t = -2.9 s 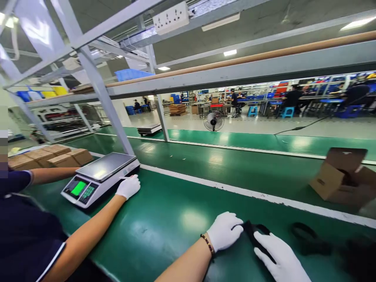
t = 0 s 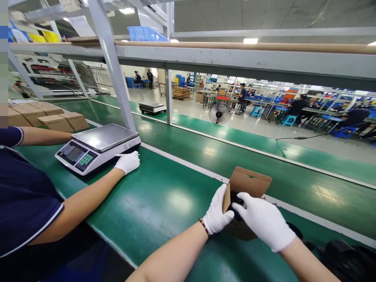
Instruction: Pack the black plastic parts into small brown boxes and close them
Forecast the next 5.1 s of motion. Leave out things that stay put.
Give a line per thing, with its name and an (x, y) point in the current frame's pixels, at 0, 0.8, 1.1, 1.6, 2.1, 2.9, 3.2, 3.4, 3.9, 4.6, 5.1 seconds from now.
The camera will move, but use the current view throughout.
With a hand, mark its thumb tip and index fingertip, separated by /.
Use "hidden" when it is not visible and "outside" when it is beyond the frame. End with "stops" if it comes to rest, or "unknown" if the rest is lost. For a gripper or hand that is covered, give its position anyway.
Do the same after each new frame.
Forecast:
small brown cardboard box: (244, 207) (248, 210) (247, 211) (253, 215) (266, 224) (268, 220) (263, 223) (259, 222) (254, 221) (162, 131) (162, 131)
black plastic ring clamp: (237, 201) (238, 201) (243, 211) (243, 211) hidden hidden hidden hidden hidden hidden hidden
left hand: (235, 216)/(225, 185) (234, 217)/(229, 187) (228, 207)/(230, 187) (236, 211)/(227, 184) (251, 247)/(250, 214) (242, 222)/(245, 202) (241, 222)/(232, 190) (241, 222)/(232, 190) (244, 223)/(236, 192) unknown
right hand: (240, 206)/(239, 203) (238, 214)/(232, 220) (263, 206)/(253, 197) (254, 216)/(269, 200) (257, 241)/(257, 216) (260, 241)/(257, 230) (252, 242)/(251, 232) (248, 236)/(249, 229) (248, 236)/(249, 227) unknown

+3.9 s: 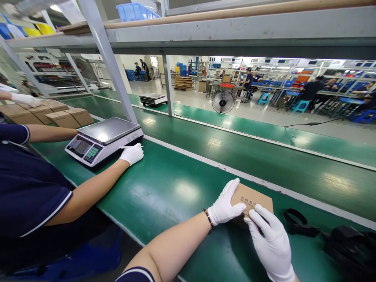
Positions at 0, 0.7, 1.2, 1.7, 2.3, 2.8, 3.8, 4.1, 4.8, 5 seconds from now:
small brown cardboard box: (250, 205) (155, 113) stops
black plastic ring clamp: (300, 223) (300, 223) hidden hidden (298, 219) (252, 204) stops

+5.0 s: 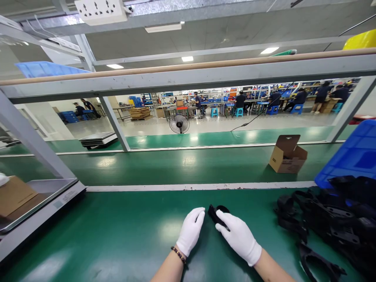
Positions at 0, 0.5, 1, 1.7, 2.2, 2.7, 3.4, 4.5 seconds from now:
small brown cardboard box: (287, 156) (287, 156) (287, 156) (287, 156) (232, 155) (217, 163) (194, 219) (205, 224)
black plastic ring clamp: (218, 215) (219, 213) (216, 215) hidden hidden (233, 160) (207, 219) hidden
left hand: (202, 213)/(205, 210) (202, 212)/(206, 211) (202, 213)/(206, 212) (208, 218)/(212, 216) (208, 219)/(213, 217) (209, 216)/(212, 213) (194, 212)/(193, 192) (213, 234)/(206, 208)

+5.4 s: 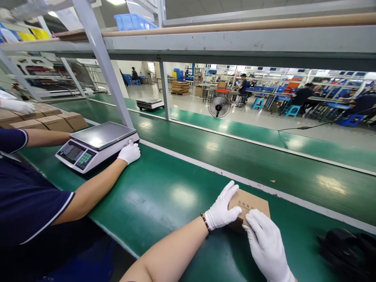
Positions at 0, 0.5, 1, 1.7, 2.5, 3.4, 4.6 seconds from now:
small brown cardboard box: (248, 210) (244, 212) (106, 122) stops
black plastic ring clamp: hidden hidden hidden hidden (252, 214) (246, 209) (323, 171)
left hand: (240, 212)/(237, 186) (237, 206)/(233, 183) (236, 209)/(242, 200) (230, 199)/(234, 196) (230, 198)/(234, 196) (231, 208)/(236, 206) (232, 208)/(237, 206)
right hand: (248, 227)/(247, 216) (248, 215)/(270, 203) (210, 215)/(210, 205) (324, 225)/(330, 225) (271, 215)/(265, 215) (240, 214)/(240, 209) (320, 169)/(321, 171)

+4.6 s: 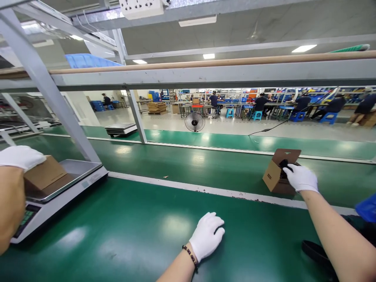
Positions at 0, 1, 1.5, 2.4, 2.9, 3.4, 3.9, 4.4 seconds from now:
small brown cardboard box: (281, 174) (259, 171) (249, 170) (232, 220) (233, 230) (236, 229) (236, 229) (237, 226)
black plastic ring clamp: (288, 167) (261, 168) (248, 168) (248, 168) hidden hidden hidden hidden
left hand: (221, 229)/(226, 225) (222, 230)/(226, 225) (223, 229)/(226, 222) (221, 222)/(208, 197) (231, 251)/(222, 217) (231, 247)/(224, 216) (223, 234)/(230, 228) (226, 235)/(216, 203)

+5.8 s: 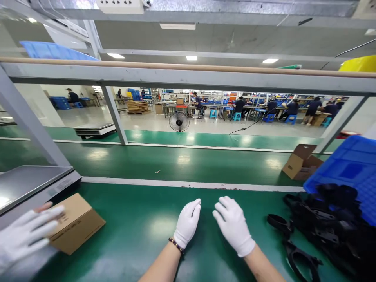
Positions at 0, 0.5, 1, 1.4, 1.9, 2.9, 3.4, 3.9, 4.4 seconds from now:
small brown cardboard box: (301, 164) (301, 164) (301, 164) (301, 164) (301, 164) (301, 164) (237, 156) (225, 157) (190, 180)
black plastic ring clamp: (280, 224) (266, 212) (238, 216) (227, 216) (229, 216) (256, 162) (244, 161) (235, 160) (235, 160)
left hand: (198, 205)/(201, 200) (200, 206)/(203, 203) (199, 206)/(203, 203) (200, 206)/(203, 204) (200, 206)/(203, 204) (202, 208)/(205, 205) (203, 210)/(207, 208) (205, 211)/(209, 209) (207, 208)/(199, 195)
right hand: (213, 214)/(210, 212) (260, 213)/(260, 215) (250, 225)/(235, 207) (232, 227)/(224, 215) (228, 229)/(227, 224) (252, 169)/(252, 169) (236, 163)/(239, 162) (234, 162)/(238, 162) (223, 181)/(222, 187)

